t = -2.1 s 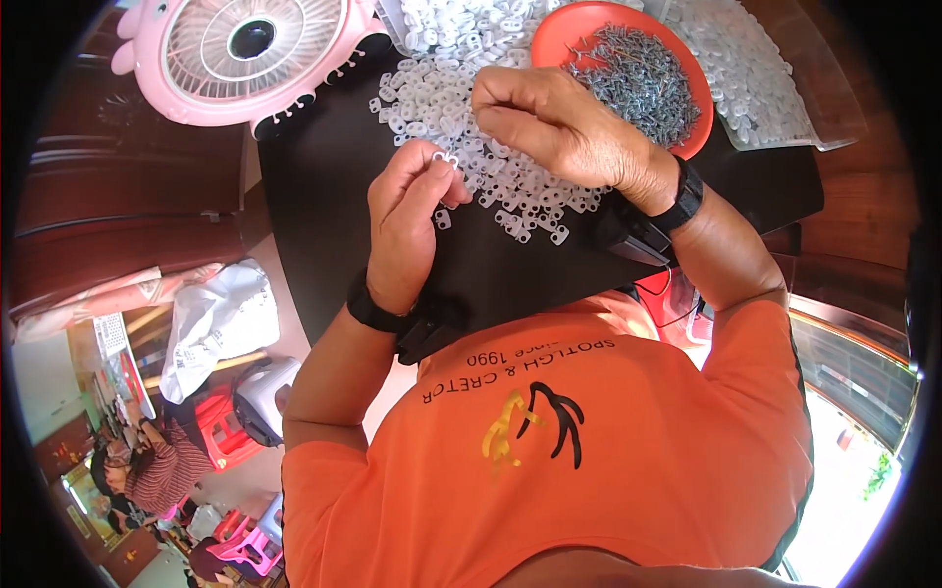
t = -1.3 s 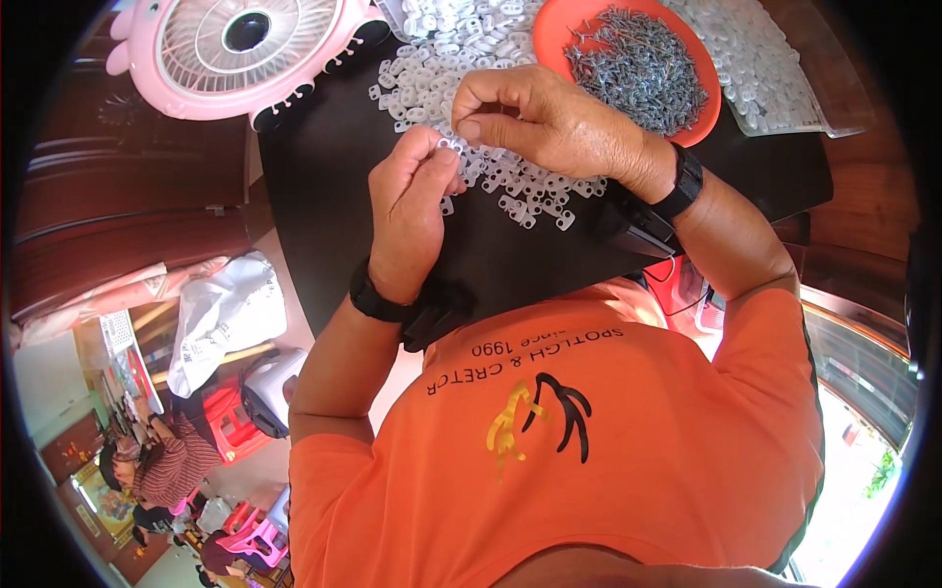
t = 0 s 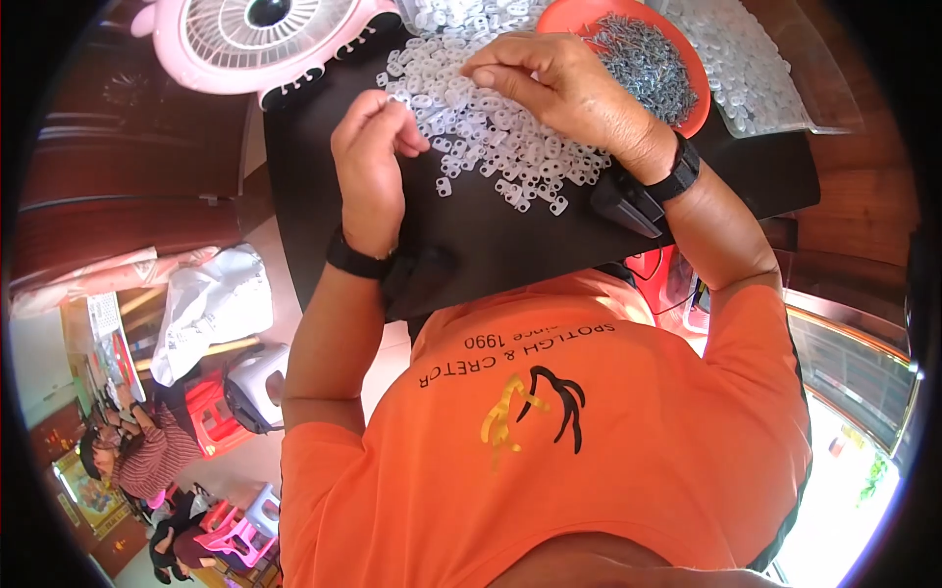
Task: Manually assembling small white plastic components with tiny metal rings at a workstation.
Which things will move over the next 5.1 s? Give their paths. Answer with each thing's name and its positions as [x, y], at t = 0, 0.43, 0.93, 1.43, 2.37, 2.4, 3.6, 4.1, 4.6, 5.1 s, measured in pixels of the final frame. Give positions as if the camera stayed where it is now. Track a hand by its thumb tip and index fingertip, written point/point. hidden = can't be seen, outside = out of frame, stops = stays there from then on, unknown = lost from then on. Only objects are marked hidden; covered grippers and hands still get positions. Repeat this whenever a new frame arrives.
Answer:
white plastic clip base: [399, 98] [375, 90] [393, 92] [420, 101] [417, 108] [418, 108] [432, 114] stops
white plastic clip cover: hidden hidden hidden [450, 96] [448, 91] [447, 93] [443, 97] [442, 102] [437, 113] [439, 112]
left hand: [397, 106]/[411, 118] [371, 97]/[388, 104] [390, 95]/[406, 106] [411, 103]/[431, 116] [407, 111]/[427, 119] [409, 112]/[428, 120] [429, 120]/[436, 142] [430, 122]/[437, 141] [431, 126]/[441, 144] [427, 116]/[450, 123]
right hand: [480, 81]/[470, 72] [499, 74]/[491, 65] [468, 95]/[461, 78] [456, 88]/[449, 82] [459, 94]/[443, 84] [460, 95]/[443, 84] [463, 100]/[440, 87] [460, 105]/[440, 93] [452, 120]/[435, 106] [453, 133]/[434, 104]

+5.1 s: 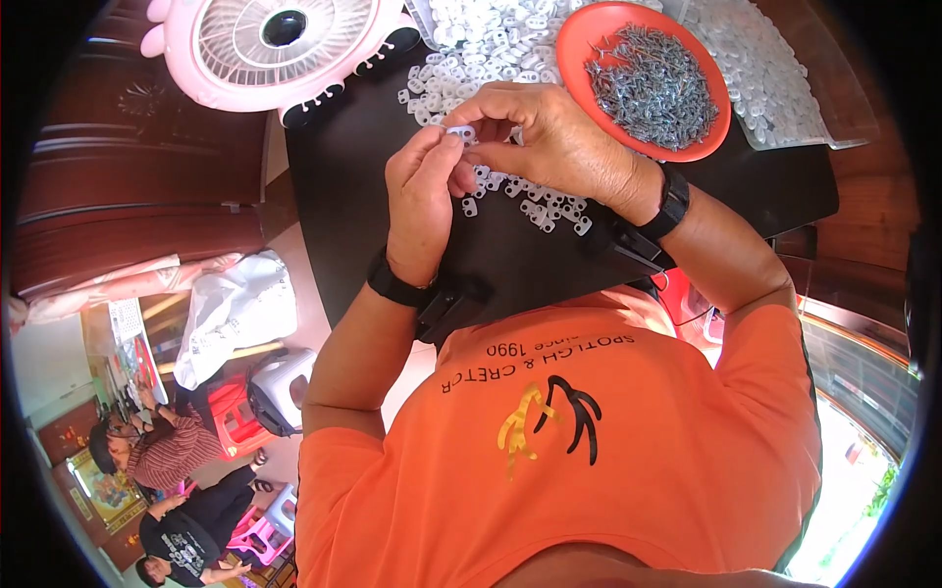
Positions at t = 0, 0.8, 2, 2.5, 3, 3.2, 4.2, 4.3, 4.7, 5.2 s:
white plastic clip base: [469, 207] [469, 207] [469, 207] [469, 207] [469, 207] [469, 207] hidden hidden hidden [456, 106]
left hand: [449, 136]/[472, 141] [446, 140]/[482, 156] [424, 123]/[442, 120] [424, 119]/[444, 115] [432, 117]/[452, 118] [429, 118]/[449, 117] [406, 112]/[429, 110] [406, 112]/[428, 110] [412, 114]/[428, 115] [444, 124]/[476, 131]
right hand: [476, 153]/[456, 125] [470, 161]/[464, 145] unknown

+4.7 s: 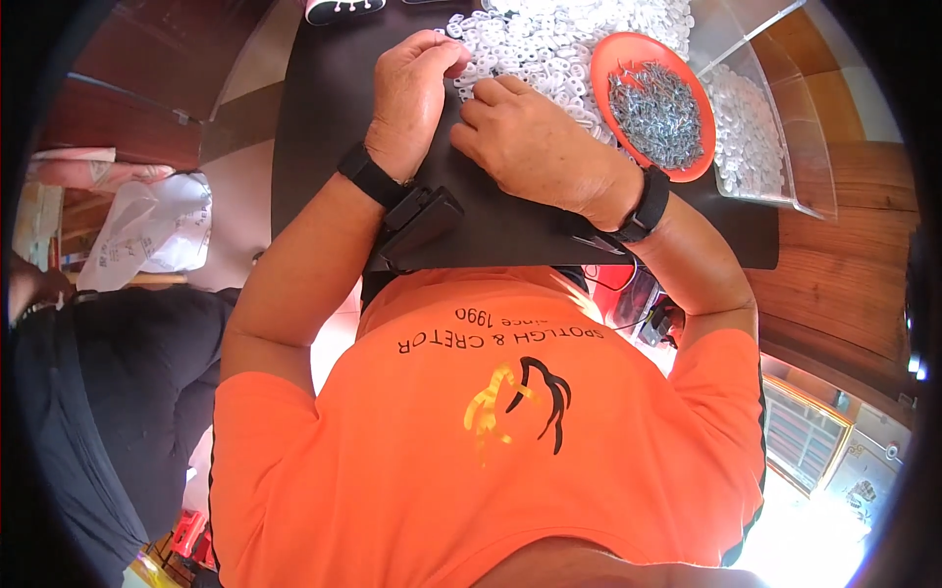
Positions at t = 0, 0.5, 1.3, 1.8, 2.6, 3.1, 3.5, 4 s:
white plastic clip base: hidden [509, 56] [491, 87] stops
left hand: [457, 49]/[468, 57] [488, 67]/[507, 87] [480, 71]/[481, 97] [489, 79]/[491, 100] [493, 84]/[487, 108] [492, 82]/[491, 103] stops
right hand: [480, 150]/[477, 143] [518, 59]/[502, 45] [507, 88]/[503, 89] [512, 87]/[516, 87] [622, 69]/[622, 71] [630, 57]/[635, 55] [627, 44]/[623, 38] [547, 68]/[536, 64]

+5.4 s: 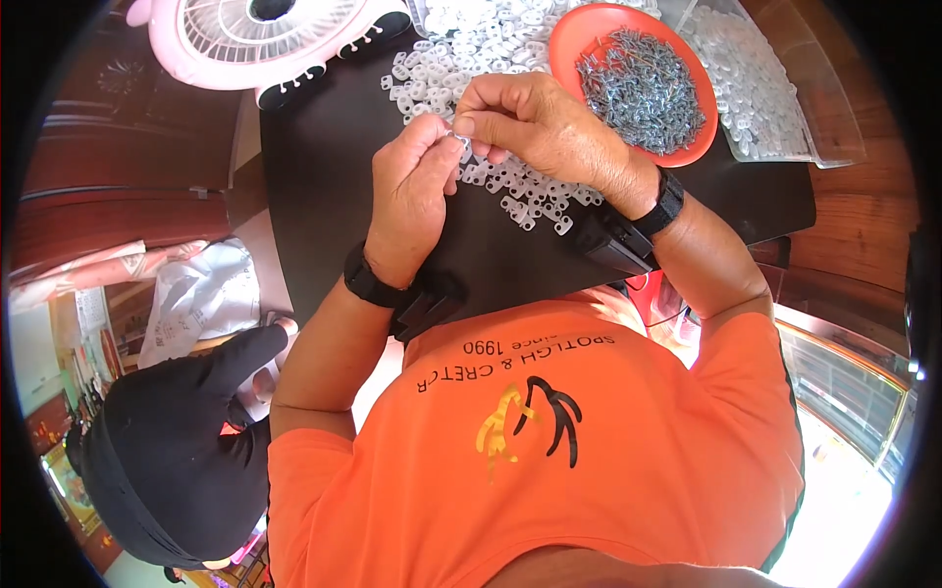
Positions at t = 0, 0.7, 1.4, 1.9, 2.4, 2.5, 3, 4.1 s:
white plastic clip base: [461, 143] [463, 141] [403, 108] [420, 113] [438, 118] [441, 119] [430, 118] [433, 121]
left hand: [455, 138]/[458, 156] [455, 138]/[457, 154] [399, 111]/[411, 124] [397, 110]/[409, 124] [417, 117]/[431, 130] [429, 122]/[445, 132] stops
right hand: [460, 124]/[468, 139] [462, 122]/[472, 128] [487, 157]/[481, 144] [497, 109]/[487, 89] [488, 100]/[491, 89] [478, 93]/[476, 85] [465, 112]/[450, 103] [468, 117]/[442, 101]

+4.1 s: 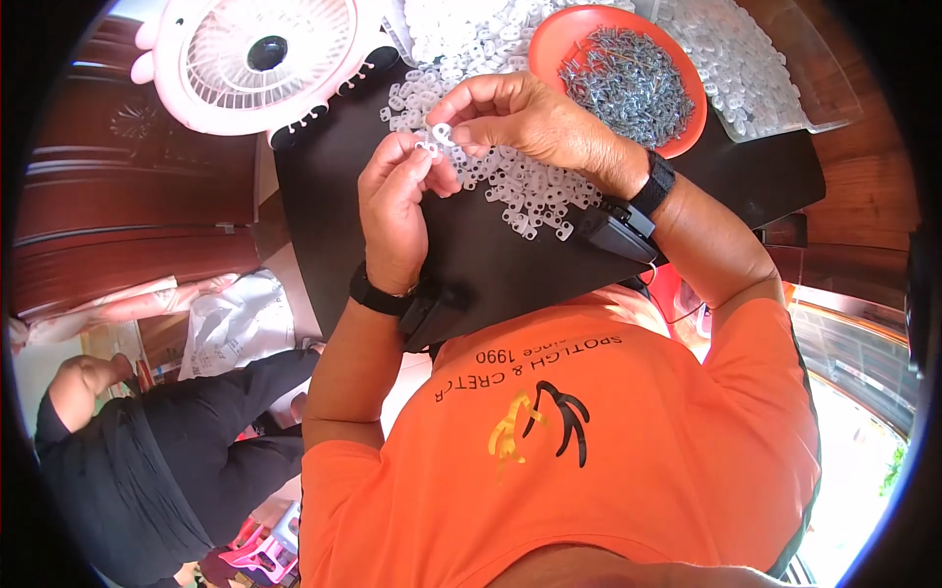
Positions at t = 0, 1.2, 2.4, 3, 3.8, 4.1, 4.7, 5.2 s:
left hand: [420, 150]/[436, 157] [430, 156]/[444, 166] [424, 146]/[453, 154] [423, 157]/[454, 168] unknown
right hand: [460, 139]/[434, 127] [452, 152]/[430, 138] [450, 175]/[429, 141] [452, 176]/[439, 161] [508, 106]/[496, 90] [489, 120]/[480, 113] [475, 99]/[473, 94] [454, 136]/[446, 133]

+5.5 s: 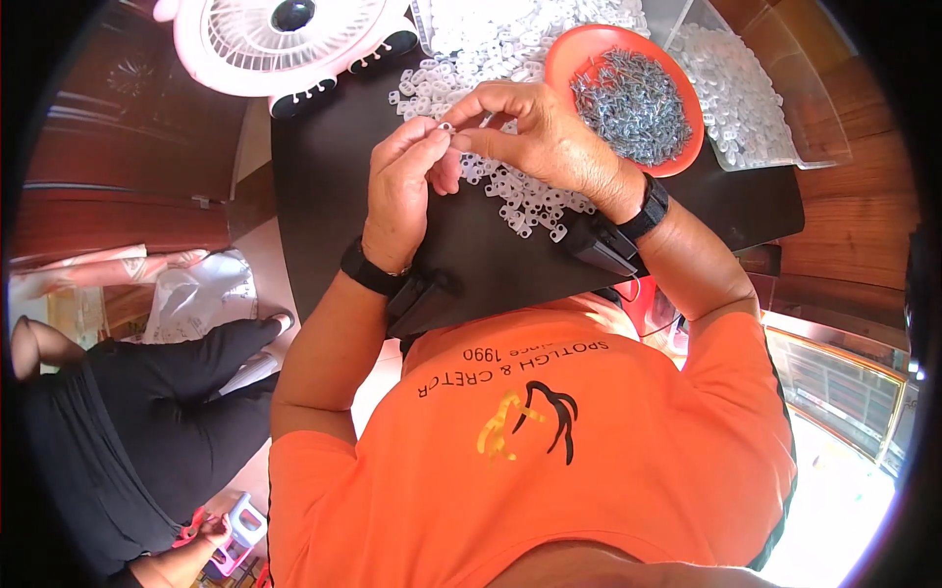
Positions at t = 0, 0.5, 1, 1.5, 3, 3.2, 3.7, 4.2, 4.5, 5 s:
tiny metal ring: hidden hidden hidden hidden hidden hidden hidden [485, 106] [456, 122] [454, 129]
left hand: [438, 132]/[459, 147] [440, 136]/[455, 154] [441, 137]/[460, 146] [440, 135]/[463, 142] [449, 138]/[455, 155] [447, 140]/[452, 157] [447, 137]/[456, 152] [446, 137]/[457, 149] [453, 140]/[462, 147] [455, 143]/[463, 157]
right hand: [461, 140]/[453, 128] [465, 146]/[450, 131] [470, 140]/[466, 127] [469, 138]/[471, 125] [590, 39]/[591, 32] [590, 57]/[599, 53] [592, 59]/[594, 51] [500, 78]/[485, 78] [475, 122]/[461, 118] [466, 124]/[455, 111]

